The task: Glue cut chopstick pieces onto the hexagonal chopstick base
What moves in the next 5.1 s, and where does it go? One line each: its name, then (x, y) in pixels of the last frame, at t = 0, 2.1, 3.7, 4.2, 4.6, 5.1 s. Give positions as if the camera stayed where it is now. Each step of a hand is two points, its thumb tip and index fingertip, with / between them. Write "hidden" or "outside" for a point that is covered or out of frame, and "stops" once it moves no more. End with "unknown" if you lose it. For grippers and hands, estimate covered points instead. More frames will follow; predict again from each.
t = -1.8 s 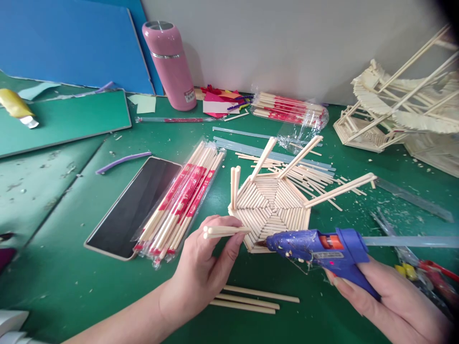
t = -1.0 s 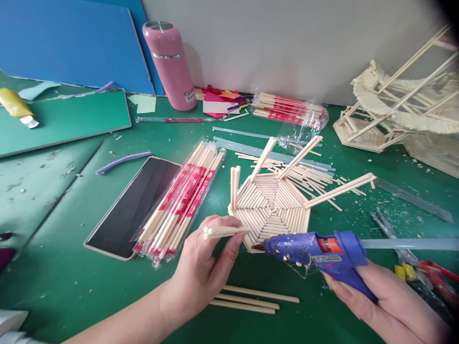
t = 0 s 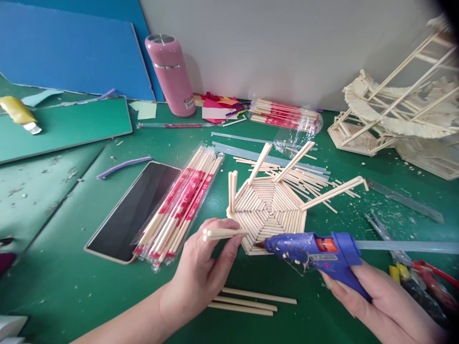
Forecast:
blue hot glue gun: (320, 251) (323, 259) hidden hidden (426, 241) (426, 241)
bundle of cut chopstick pieces: (224, 233) (224, 233) (225, 232) (220, 232) (228, 239) (287, 231)
left hand: (235, 241)/(248, 233) (236, 241)/(248, 236) (234, 241)/(245, 235) (233, 238)/(241, 238) (238, 248)/(249, 245) (248, 254)/(258, 240)

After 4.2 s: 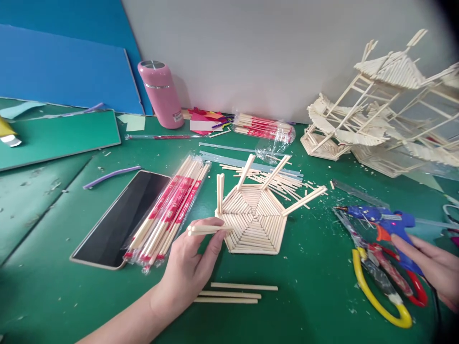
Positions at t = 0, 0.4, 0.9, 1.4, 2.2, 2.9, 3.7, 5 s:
bundle of cut chopstick pieces: (208, 229) (215, 234) (262, 220) (264, 235) (257, 245) (255, 246) (251, 244) (243, 238)
left hand: (220, 234)/(227, 233) (224, 241)/(232, 237) (232, 244)/(240, 231) (224, 238)/(234, 234) (226, 240)/(235, 241) (225, 241)/(234, 240) (230, 249)/(241, 241) (243, 246)/(247, 251)

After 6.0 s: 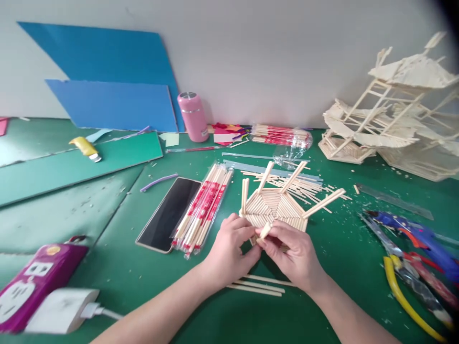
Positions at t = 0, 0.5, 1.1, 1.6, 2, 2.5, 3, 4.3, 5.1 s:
bundle of cut chopstick pieces: (263, 232) (268, 232) stops
left hand: (258, 242)/(263, 246) (246, 240)/(256, 246) stops

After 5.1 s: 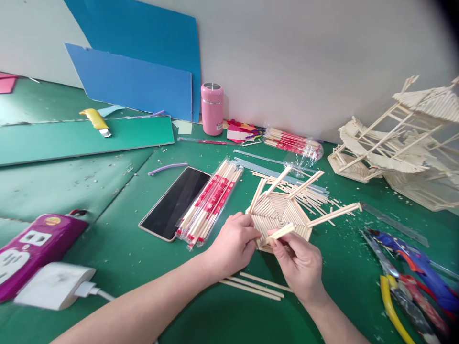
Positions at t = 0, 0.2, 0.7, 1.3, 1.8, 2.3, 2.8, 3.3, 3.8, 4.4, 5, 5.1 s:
left hand: (252, 238)/(266, 242) (252, 238)/(266, 242) (251, 239)/(265, 242) (252, 237)/(263, 245) (252, 237)/(263, 245) (251, 237)/(260, 248) (252, 236)/(264, 243) (251, 236)/(263, 243) (252, 233)/(265, 240) (251, 237)/(263, 243) (266, 245)/(264, 254) (266, 244)/(263, 254)

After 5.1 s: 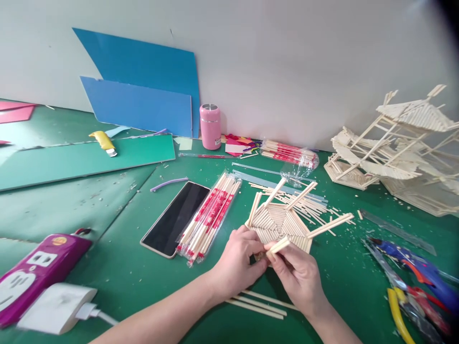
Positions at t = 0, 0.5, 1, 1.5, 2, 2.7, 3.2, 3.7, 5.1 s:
left hand: (266, 257)/(263, 269) (271, 256)/(274, 264) (274, 257)/(277, 264) (274, 255)/(279, 263) (273, 256)/(282, 259) (271, 256)/(274, 263) (272, 256)/(273, 265) (272, 255)/(275, 263) (273, 256)/(281, 261)

